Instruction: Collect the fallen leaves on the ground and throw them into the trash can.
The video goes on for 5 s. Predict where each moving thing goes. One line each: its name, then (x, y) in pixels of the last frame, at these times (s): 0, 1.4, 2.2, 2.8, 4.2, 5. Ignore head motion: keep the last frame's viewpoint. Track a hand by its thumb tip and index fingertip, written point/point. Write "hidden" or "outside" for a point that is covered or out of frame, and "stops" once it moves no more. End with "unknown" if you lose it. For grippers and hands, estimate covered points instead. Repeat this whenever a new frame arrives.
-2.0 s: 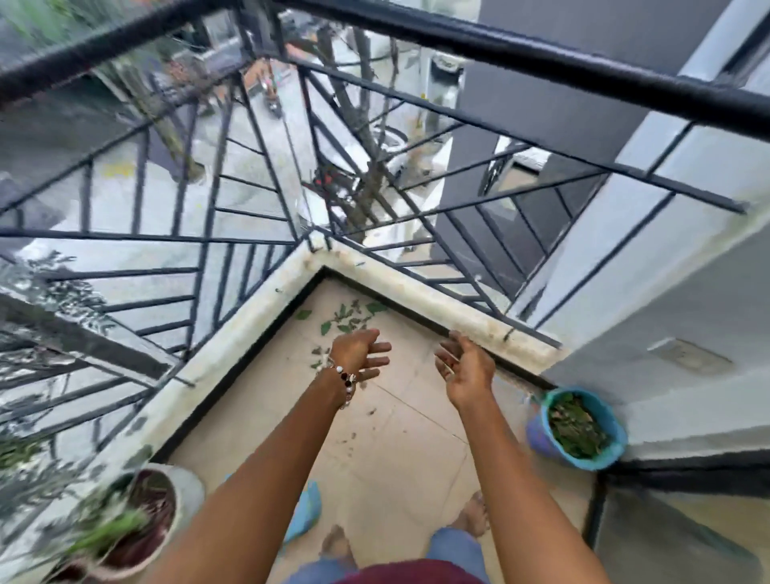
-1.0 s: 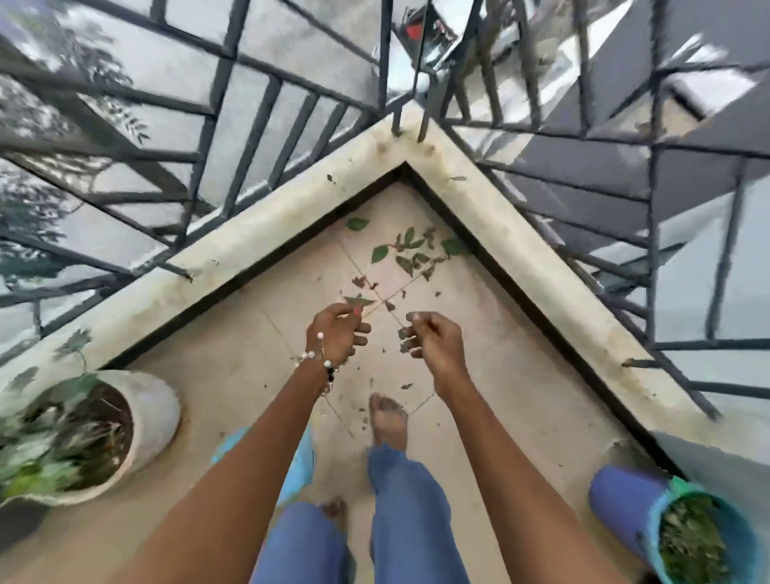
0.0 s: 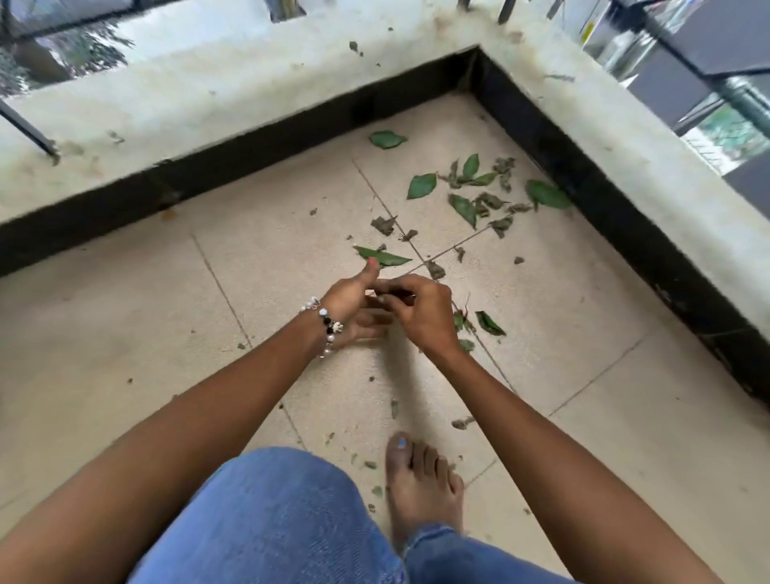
left hand: (380, 263)/(398, 295) (361, 254)/(378, 267) (360, 262)/(355, 273) (365, 262)/(387, 276) (340, 179)/(345, 172) (334, 170)/(356, 186)
right hand: (385, 297)/(381, 286) (385, 297)/(364, 278) (436, 297)/(420, 276) (408, 286)/(405, 272) (414, 146)/(406, 144) (399, 232)/(392, 224)

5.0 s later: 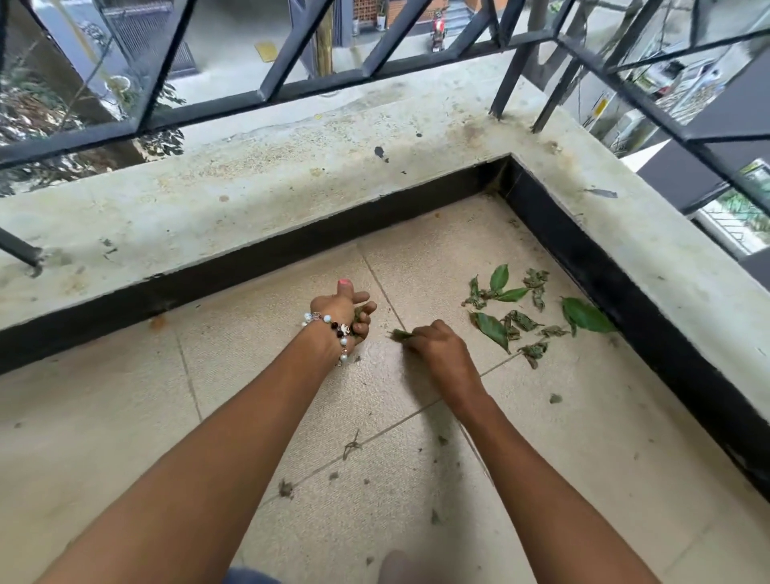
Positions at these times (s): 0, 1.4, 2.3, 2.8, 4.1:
bunch of green and dry leaves: (509, 311) (501, 309) (530, 344) (487, 325) (513, 372)
left hand: (346, 283)/(369, 301) (430, 286)/(440, 301) (439, 300)/(438, 315) (422, 292)/(422, 309) (442, 317)/(437, 334)
right hand: (413, 353)/(406, 343) (476, 280)/(498, 255) (547, 320)/(547, 313) (473, 331)/(480, 322) (515, 377)/(521, 358)

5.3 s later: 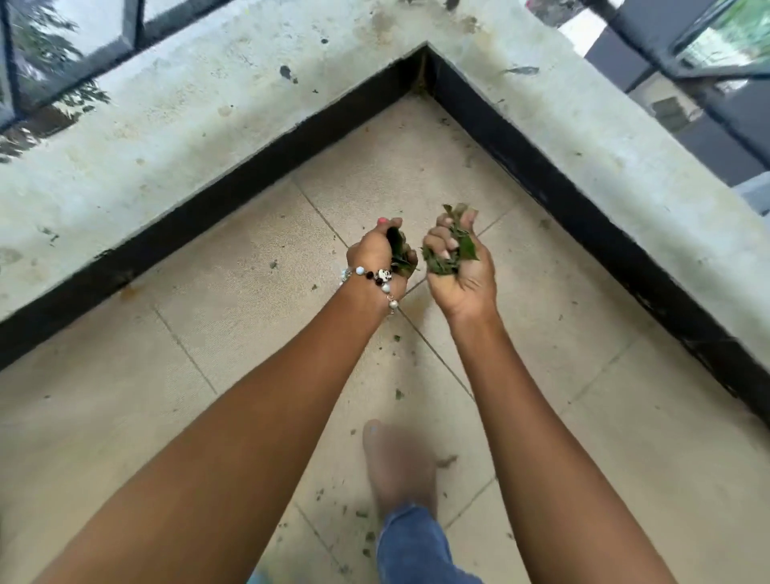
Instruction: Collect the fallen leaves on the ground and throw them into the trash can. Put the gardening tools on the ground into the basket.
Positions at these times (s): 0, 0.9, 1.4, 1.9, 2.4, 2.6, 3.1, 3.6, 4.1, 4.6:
bunch of green and dry leaves: (448, 249) hidden hidden outside hidden hidden hidden hidden hidden hidden

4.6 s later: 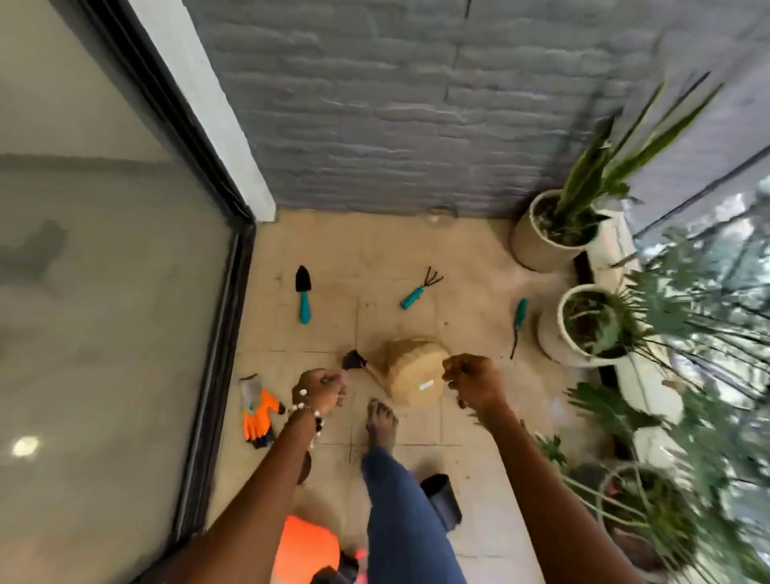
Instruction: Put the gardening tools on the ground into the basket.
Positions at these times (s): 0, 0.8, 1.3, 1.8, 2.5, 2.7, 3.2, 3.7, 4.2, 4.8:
beige watering can: (416, 372) (417, 373) (420, 336) (537, 447) outside outside outside outside outside outside
left hand: (339, 377)/(344, 384) (373, 361)/(367, 363) (381, 300)/(380, 308) (539, 343)/(518, 328) outside outside unknown
right hand: (463, 384)/(444, 377) (436, 347)/(439, 349) (451, 316)/(462, 323) (573, 459)/(580, 481) outside outside unknown

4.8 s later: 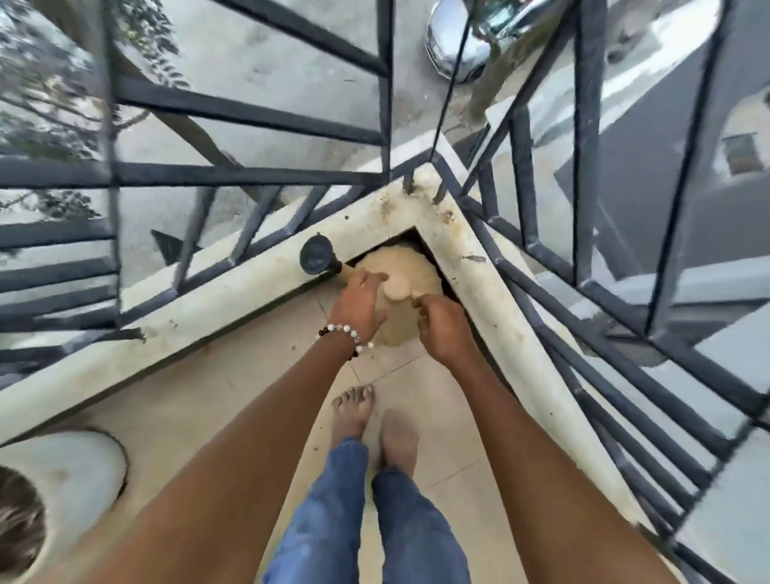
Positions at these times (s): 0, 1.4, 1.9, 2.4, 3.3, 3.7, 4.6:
orange pump spray bottle: outside outside outside outside outside outside (389, 567)
left hand: (385, 317)/(382, 280) outside outside outside unknown

